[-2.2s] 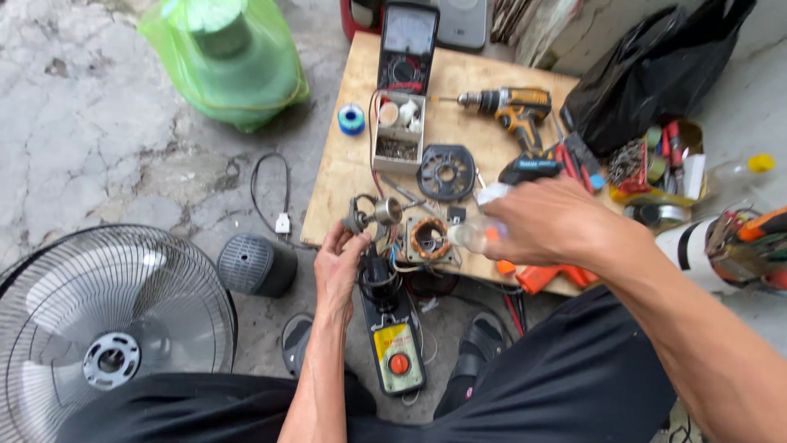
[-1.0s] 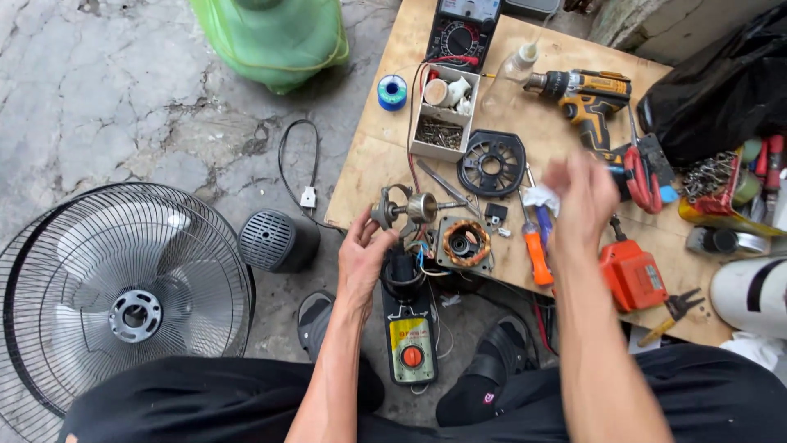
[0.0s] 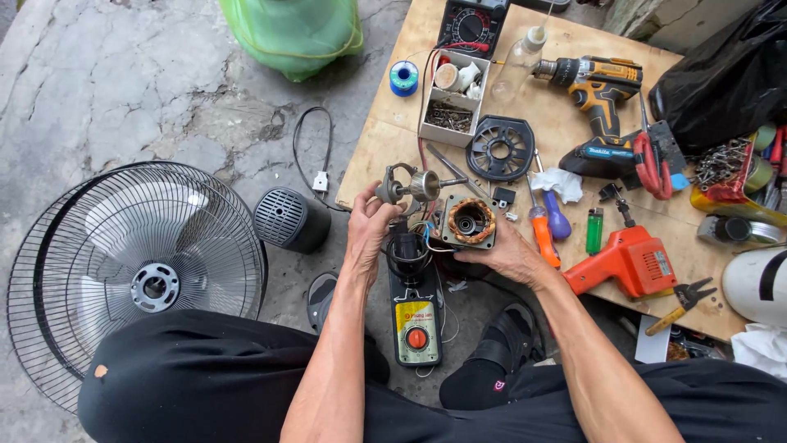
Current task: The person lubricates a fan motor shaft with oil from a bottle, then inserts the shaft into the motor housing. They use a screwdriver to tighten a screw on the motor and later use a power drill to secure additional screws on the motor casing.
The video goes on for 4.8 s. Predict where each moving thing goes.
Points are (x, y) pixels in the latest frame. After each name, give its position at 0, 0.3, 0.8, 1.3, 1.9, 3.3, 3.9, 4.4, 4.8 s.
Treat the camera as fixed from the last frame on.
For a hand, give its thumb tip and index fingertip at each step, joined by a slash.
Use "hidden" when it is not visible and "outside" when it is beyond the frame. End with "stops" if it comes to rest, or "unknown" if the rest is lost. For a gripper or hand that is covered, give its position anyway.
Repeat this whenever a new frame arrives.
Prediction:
rotor shaft with metal end cap: (411, 187) (404, 188) (402, 188) (413, 198) (422, 216) (377, 274) (373, 276) (351, 279) (338, 293)
motor housing with copper coils: (470, 223) (464, 223) (463, 222) (470, 223) (492, 244) (474, 276) (466, 270) (444, 272) (453, 278)
black fan base with yellow panel and red knob: (416, 314) (416, 314) (416, 314) (416, 314) (416, 314) (398, 279) (383, 258) (375, 263) (380, 270)
left hand: (401, 212)/(381, 182) (394, 213)/(380, 181) (393, 211)/(371, 179) (398, 195)/(382, 177) (403, 214)/(392, 192) (336, 290)/(332, 223) (291, 256)/(293, 213) (266, 256)/(301, 247) (249, 258)/(291, 262)
right hand: (455, 260)/(468, 203) (447, 262)/(460, 205) (446, 252)/(479, 206) (473, 257)/(495, 224) (492, 289)/(513, 241) (487, 343)/(501, 271) (473, 333)/(488, 278) (457, 331)/(467, 280) (465, 340)/(477, 279)

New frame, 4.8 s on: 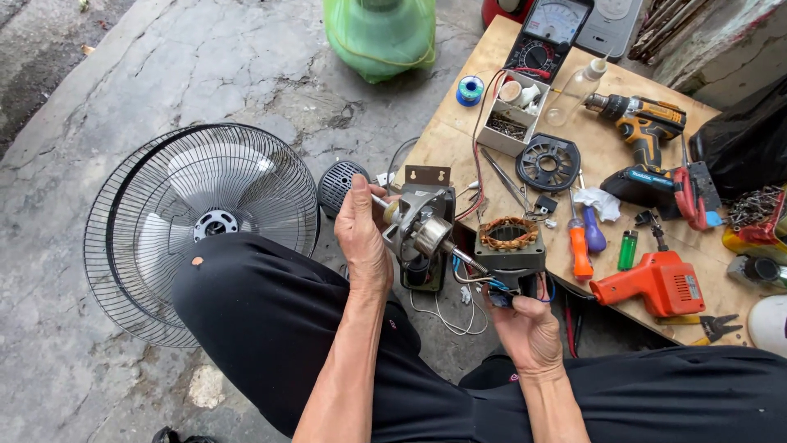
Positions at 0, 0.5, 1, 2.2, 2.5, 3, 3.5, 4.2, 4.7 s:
rotor shaft with metal end cap: (418, 229) (402, 223) (408, 218) (416, 214) (416, 210) (409, 193) (411, 193) (422, 197) (428, 199)
motor housing with copper coils: (509, 249) (493, 267) (492, 260) (489, 240) (484, 233) (471, 215) (481, 216) stops
black fan base with yellow panel and red knob: (424, 252) (415, 242) (417, 242) (414, 239) (412, 244) (423, 247) (427, 248) (434, 252) (427, 256)
left hand: (355, 181)/(383, 196) (328, 184)/(357, 197) (330, 182)/(362, 195) (338, 181)/(368, 193) (338, 174)/(371, 188) (343, 159)/(369, 172) (345, 162)/(369, 175) (356, 164)/(380, 179) (386, 163)/(413, 171)
right hand: (513, 304)/(531, 254) (504, 325)/(531, 280) (512, 314)/(534, 267) (517, 293)/(535, 242) (508, 282)/(531, 232) (498, 258)/(518, 208) (506, 263)/(525, 213) (510, 257)/(525, 208) (508, 259)/(524, 205)

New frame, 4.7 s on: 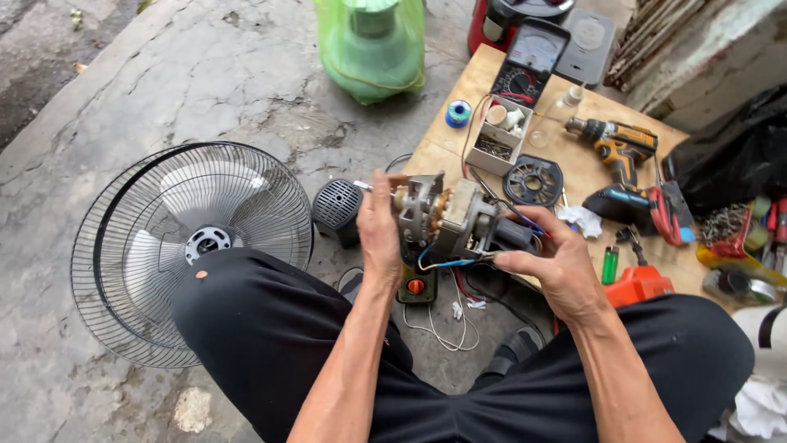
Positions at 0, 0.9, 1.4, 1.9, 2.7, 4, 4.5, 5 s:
rotor shaft with metal end cap: (418, 207) (431, 207) (446, 205) (453, 210) (444, 204) (458, 209) (457, 206) (466, 207)
motor housing with copper coils: (465, 221) (482, 217) (499, 221) (503, 222) (490, 207) (494, 209) (494, 208) (501, 208)
black fan base with yellow panel and red knob: (417, 265) (406, 260) (406, 260) (412, 250) (402, 238) (409, 246) (407, 248) (410, 242)
left hand: (378, 173)/(403, 182) (414, 180)/(446, 188) (463, 241)/(462, 181) (477, 241)/(465, 186) (467, 235)/(459, 179) (467, 229)/(460, 189) (468, 226)/(463, 186) (478, 232)/(472, 191)
right hand: (494, 264)/(508, 214) (512, 250)/(519, 197) (528, 256)/(535, 204) (531, 256)/(522, 204) (472, 245)/(489, 183) (472, 246)/(492, 190) (473, 243)/(492, 188) (481, 248)/(498, 188)

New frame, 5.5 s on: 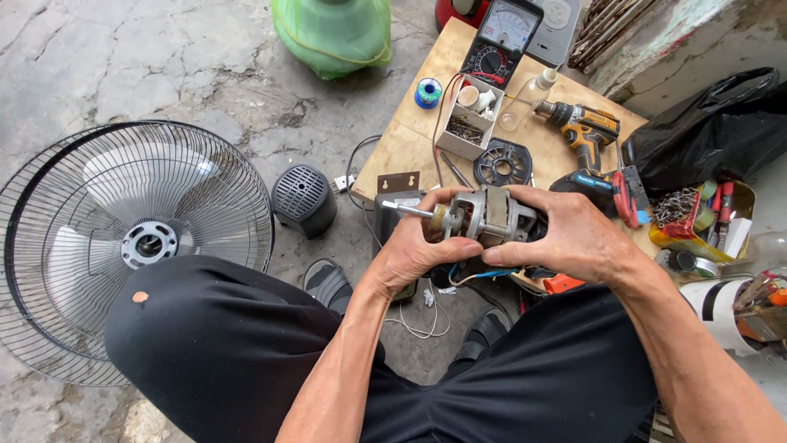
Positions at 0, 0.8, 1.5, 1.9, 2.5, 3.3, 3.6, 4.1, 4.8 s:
rotor shaft with metal end cap: (461, 218) (472, 242) (480, 240) (485, 232) (474, 230) (477, 236) (475, 242) (477, 236) (475, 227)
motor housing with copper coils: (500, 218) (512, 242) (520, 241) (522, 232) (513, 232) stops
black fan base with yellow panel and red knob: (393, 234) (402, 238) (403, 241) (402, 237) (404, 235) (407, 236) (405, 238) (408, 237) (411, 232)
left hand: (480, 252)/(470, 194) (490, 294)/(483, 214) (477, 266)/(491, 198) (481, 254)/(489, 195) (487, 268)/(485, 200) (490, 276)/(491, 206) (489, 283)/(490, 211) (487, 278)/(494, 198) (469, 216)/(469, 184)
right hand: (483, 260)/(495, 196) (497, 290)/(502, 213) (510, 279)/(509, 209) (508, 278)/(518, 198) (502, 276)/(501, 199) (504, 277)/(500, 220) (502, 285)/(499, 218) (501, 277)/(499, 215) (500, 266)/(510, 173)

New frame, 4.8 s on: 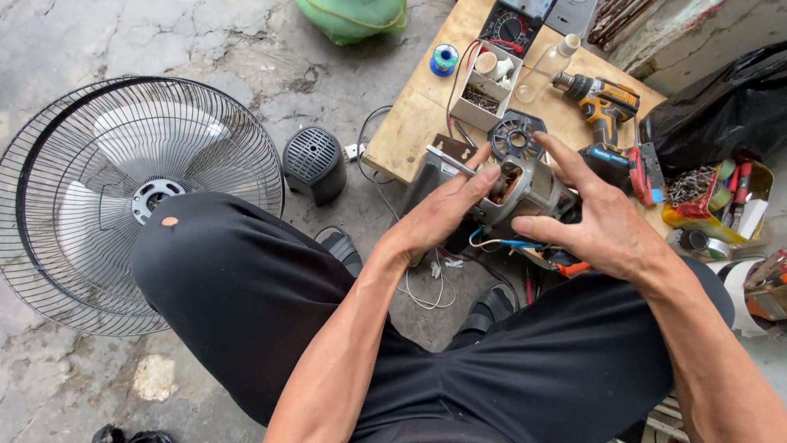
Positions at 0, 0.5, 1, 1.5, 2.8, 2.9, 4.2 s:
rotor shaft with metal end cap: (497, 186) (515, 197) (492, 176) (493, 178) (474, 181) (474, 176) (354, 140)
motor housing with copper coils: (534, 197) (548, 214) (521, 197) (522, 199) (505, 203) (505, 199) (382, 169)
black fan base with yellow panel and red knob: (430, 191) (443, 200) (422, 213) (422, 219) (433, 192) (440, 182) (439, 157)
left hand: (495, 170)/(491, 145) (436, 218)/(445, 191) (466, 245)/(467, 236) (479, 270)/(478, 258) (497, 251)/(465, 165) (498, 246)/(468, 161) (371, 167)/(337, 123)
right hand: (521, 226)/(535, 133) (533, 234)/(541, 167) (506, 215)/(527, 149) (506, 215)/(525, 150) (481, 232)/(505, 161) (477, 229)/(508, 155) (457, 176)/(429, 81)

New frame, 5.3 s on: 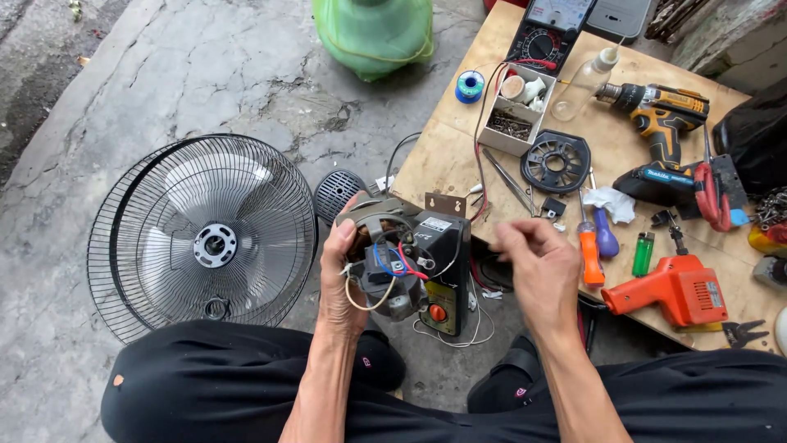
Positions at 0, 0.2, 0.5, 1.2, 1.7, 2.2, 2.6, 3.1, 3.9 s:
rotor shaft with metal end cap: (371, 207) (375, 214) (375, 217) (383, 221) (377, 223) (340, 219) (366, 209) (366, 203) (374, 199)
motor housing with copper coils: (384, 249) (391, 259) (394, 264) (405, 267) (392, 272) (359, 259) (384, 252) (381, 247) (401, 232)
black fan base with yellow panel and red knob: (440, 265) (445, 288) (439, 299) (437, 287) (442, 294) (440, 256) (445, 245) (442, 239) (431, 266)
long metal screw: hidden hidden hidden hidden hidden hidden hidden (478, 198) (487, 166)
left hand: (349, 225)/(359, 193) (360, 236)/(368, 200) (361, 243)/(367, 204) (372, 245)/(372, 204) (362, 256)/(371, 211) (322, 245)/(336, 212) (353, 239)/(362, 203) (351, 233)/(359, 198) (369, 227)/(362, 189)
right hand: (498, 224)/(499, 224) (437, 246)/(438, 245) (431, 249)/(432, 251) (432, 243)/(436, 246) (414, 239)/(404, 206) (474, 192)/(465, 188) (479, 205)/(476, 213) (483, 193)/(485, 195) (495, 176)/(496, 170)

